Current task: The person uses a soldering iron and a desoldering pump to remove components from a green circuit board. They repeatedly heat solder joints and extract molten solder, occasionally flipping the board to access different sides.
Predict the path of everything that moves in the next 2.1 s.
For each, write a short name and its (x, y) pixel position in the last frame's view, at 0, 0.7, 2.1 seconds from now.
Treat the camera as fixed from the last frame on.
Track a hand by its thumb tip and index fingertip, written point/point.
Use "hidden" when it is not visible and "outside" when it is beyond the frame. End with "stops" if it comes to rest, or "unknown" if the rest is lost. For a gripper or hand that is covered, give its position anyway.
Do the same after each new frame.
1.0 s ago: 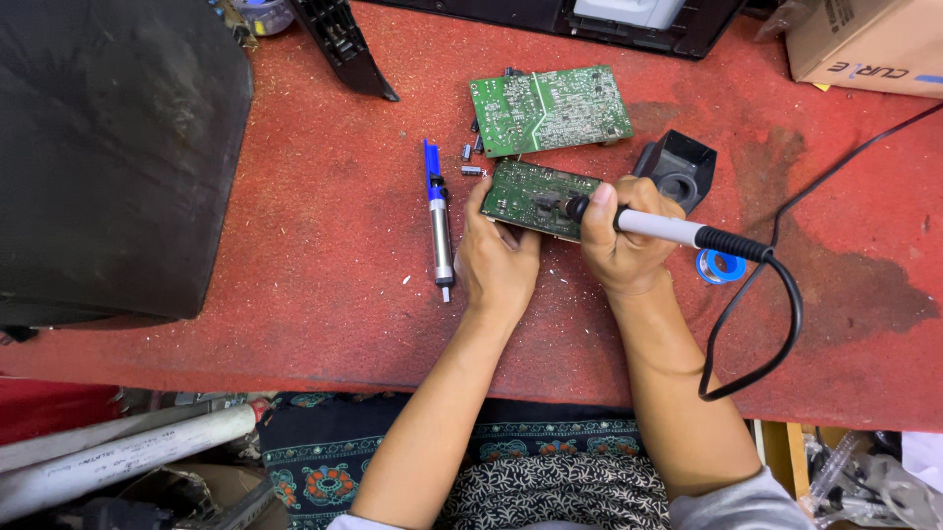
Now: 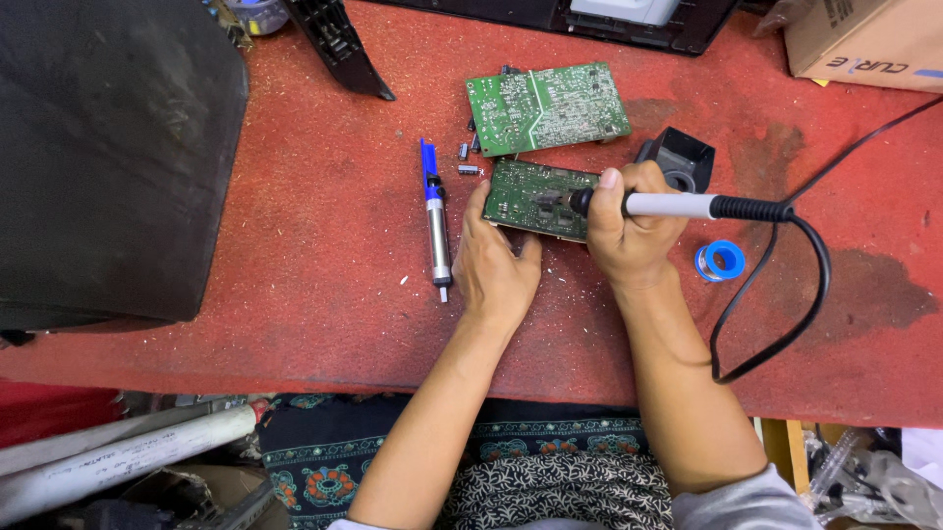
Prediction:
soldering iron with white handle: (662, 205) (654, 207) (698, 195)
left hand: (529, 246)/(484, 187) (535, 246)/(484, 189) (566, 254)/(491, 190)
right hand: (618, 168)/(615, 195) (612, 172)/(607, 201) (655, 161)/(629, 188)

